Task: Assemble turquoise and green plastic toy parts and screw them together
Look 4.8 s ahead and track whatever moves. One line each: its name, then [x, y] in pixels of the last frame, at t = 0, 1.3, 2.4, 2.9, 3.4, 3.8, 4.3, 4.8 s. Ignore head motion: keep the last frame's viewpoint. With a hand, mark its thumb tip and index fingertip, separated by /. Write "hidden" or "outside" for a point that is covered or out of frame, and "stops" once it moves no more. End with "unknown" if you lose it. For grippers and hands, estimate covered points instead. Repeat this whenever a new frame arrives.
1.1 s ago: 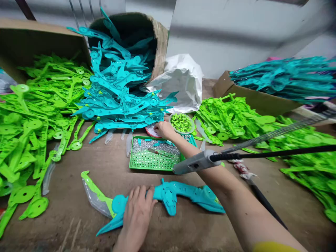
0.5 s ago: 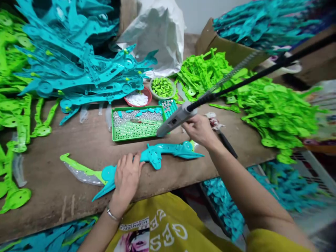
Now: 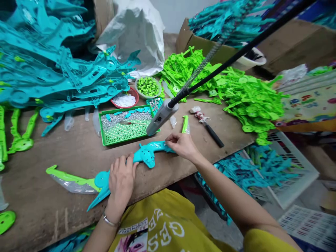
turquoise toy bow with green limbs: [146, 153] [147, 152] [140, 162] [145, 157] [149, 155] [149, 152] [149, 170] [155, 161]
left hand: [136, 163]/[132, 154] [135, 163]/[132, 153] [188, 158]/[186, 147] [179, 168]/[184, 156] [95, 168]/[95, 158] [89, 171]/[91, 162] [105, 200]/[110, 190] [155, 174]/[155, 148]
right hand: [168, 142]/[166, 143] [173, 144]/[172, 141] [196, 157]/[190, 153] [198, 155]/[194, 151] [189, 150]/[186, 142] [95, 168]/[91, 168] [132, 194]/[121, 192] [201, 154]/[199, 151]

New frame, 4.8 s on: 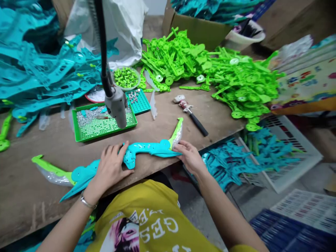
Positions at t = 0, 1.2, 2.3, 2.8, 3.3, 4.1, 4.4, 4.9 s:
turquoise toy bow with green limbs: [130, 154] [100, 166] [100, 166] [117, 157] [128, 153] [129, 144] [134, 150] [126, 157]
left hand: [131, 167]/[129, 142] [159, 155]/[157, 156] [176, 150]/[172, 151] [120, 176]/[127, 161] [56, 190]/[58, 176] [60, 174]/[65, 166] [66, 175]/[65, 171] unknown
right hand: [174, 145]/[176, 141] [162, 156]/[163, 148] [188, 145]/[188, 143] unknown

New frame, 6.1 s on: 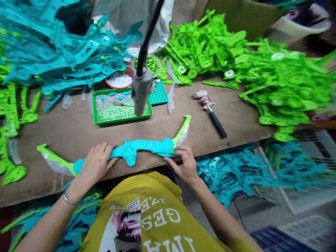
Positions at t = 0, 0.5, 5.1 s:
turquoise toy bow with green limbs: [129, 151] [122, 166] hidden
left hand: [116, 157]/[114, 150] [104, 171]/[104, 165] [113, 174]/[100, 155]
right hand: [169, 156]/[175, 153] [183, 153]/[184, 145] [188, 141]/[187, 143]

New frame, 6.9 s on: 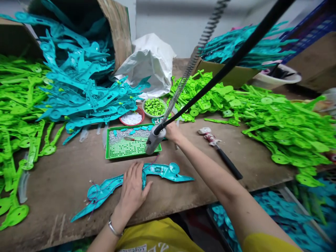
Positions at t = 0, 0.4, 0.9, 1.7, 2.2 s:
left hand: [148, 180]/[144, 163] [148, 180]/[144, 164] [147, 181]/[145, 167] [149, 183]/[145, 167] [148, 181]/[149, 176]
right hand: [162, 129]/[159, 128] [158, 131]/[155, 131] [160, 128]/[156, 127] [162, 138]/[161, 140] [167, 136]/[164, 137]

